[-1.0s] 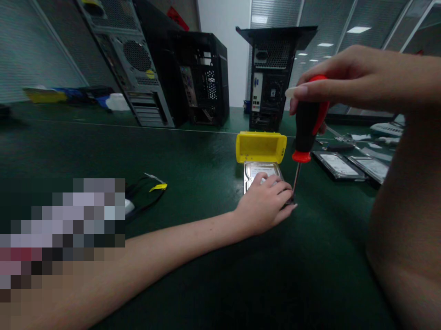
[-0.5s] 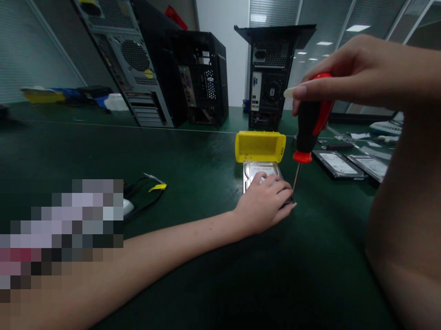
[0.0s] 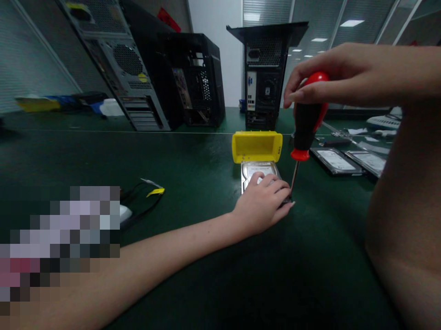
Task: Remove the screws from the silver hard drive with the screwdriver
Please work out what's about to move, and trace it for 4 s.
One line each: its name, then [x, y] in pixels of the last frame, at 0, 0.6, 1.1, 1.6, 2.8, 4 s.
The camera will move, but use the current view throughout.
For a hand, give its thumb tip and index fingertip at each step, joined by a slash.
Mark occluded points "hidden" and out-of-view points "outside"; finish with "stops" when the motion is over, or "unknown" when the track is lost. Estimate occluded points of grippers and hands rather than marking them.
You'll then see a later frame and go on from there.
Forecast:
red and black screwdriver: [303, 138] [307, 136] [311, 138] [314, 138] [310, 138] hidden
right hand: [295, 103]/[288, 109] [305, 94]/[289, 100] [319, 82]/[297, 97] [313, 93]/[297, 99] [298, 93]/[283, 111] unknown

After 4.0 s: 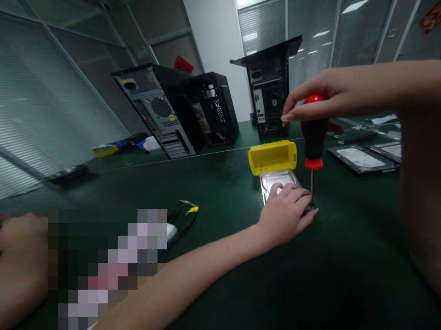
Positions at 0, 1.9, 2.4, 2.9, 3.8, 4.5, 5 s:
red and black screwdriver: hidden [318, 149] [316, 148] [316, 147] [312, 149] [312, 148] [309, 147]
left hand: [318, 212]/[313, 203] [318, 211]/[314, 201] [318, 211]/[314, 201] [318, 210]/[315, 201] [319, 212]/[314, 202] [318, 211]/[314, 202] [318, 202]/[313, 186]

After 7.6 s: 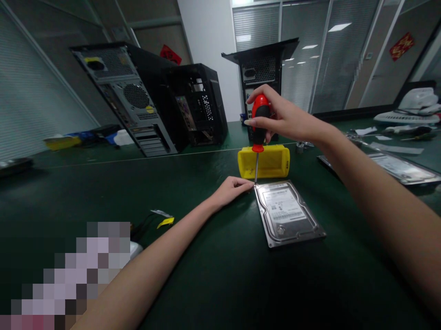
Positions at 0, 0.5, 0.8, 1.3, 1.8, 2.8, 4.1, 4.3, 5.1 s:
right hand: [253, 126]/[250, 105] [254, 117]/[252, 111] [255, 122]/[255, 118] [255, 107]/[248, 111] [246, 99]/[237, 115] [244, 110]/[253, 115] [243, 102]/[244, 117] [241, 102]/[246, 118] [245, 104]/[247, 115]

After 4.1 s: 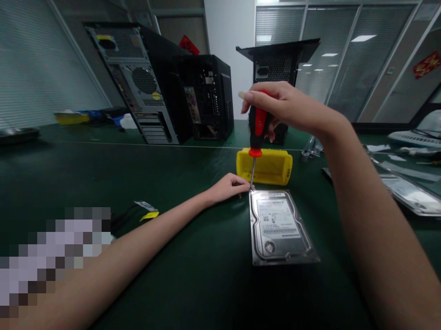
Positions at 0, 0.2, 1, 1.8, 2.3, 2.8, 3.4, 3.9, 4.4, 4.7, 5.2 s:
right hand: [244, 98]/[245, 116] [241, 98]/[247, 118] [247, 101]/[248, 114] [246, 93]/[244, 119] [231, 107]/[242, 121] [237, 105]/[247, 118] [238, 105]/[245, 113] [242, 106]/[241, 121] [237, 111]/[241, 122] [242, 107]/[239, 102] [257, 97]/[240, 100]

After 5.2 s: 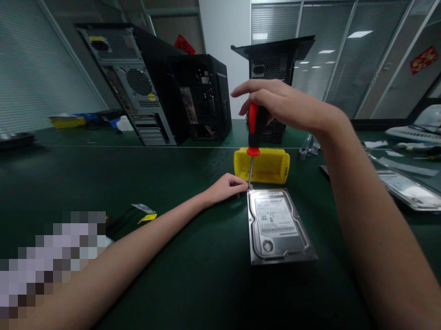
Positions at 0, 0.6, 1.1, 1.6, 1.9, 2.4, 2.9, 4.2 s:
red and black screwdriver: [254, 140] [253, 140] [257, 140] [262, 138] [267, 135] [275, 131] [276, 130] [269, 134]
right hand: [250, 95]/[233, 99] [241, 100]/[238, 111] [247, 102]/[244, 112] [252, 97]/[246, 107] [256, 92]/[250, 107] [264, 77]/[254, 94] [264, 84]/[256, 88] [256, 89]/[249, 99]

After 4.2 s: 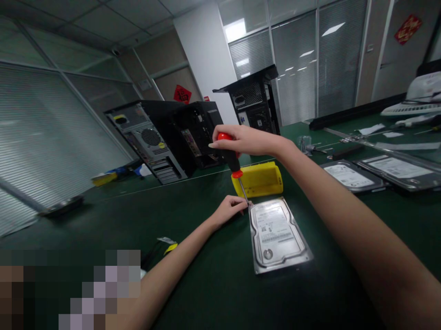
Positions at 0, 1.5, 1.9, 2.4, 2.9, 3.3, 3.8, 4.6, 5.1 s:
red and black screwdriver: [235, 168] [227, 174] [229, 172] [272, 154] [274, 154] [272, 157] [270, 158] [268, 161] [265, 162]
right hand: [213, 147]/[216, 147] [206, 152]/[215, 157] [212, 159]/[210, 146] [262, 131]/[261, 127] [265, 136]/[265, 131] [262, 140]/[263, 135] [262, 143]/[258, 136] [254, 143]/[247, 138] [255, 142]/[242, 135]

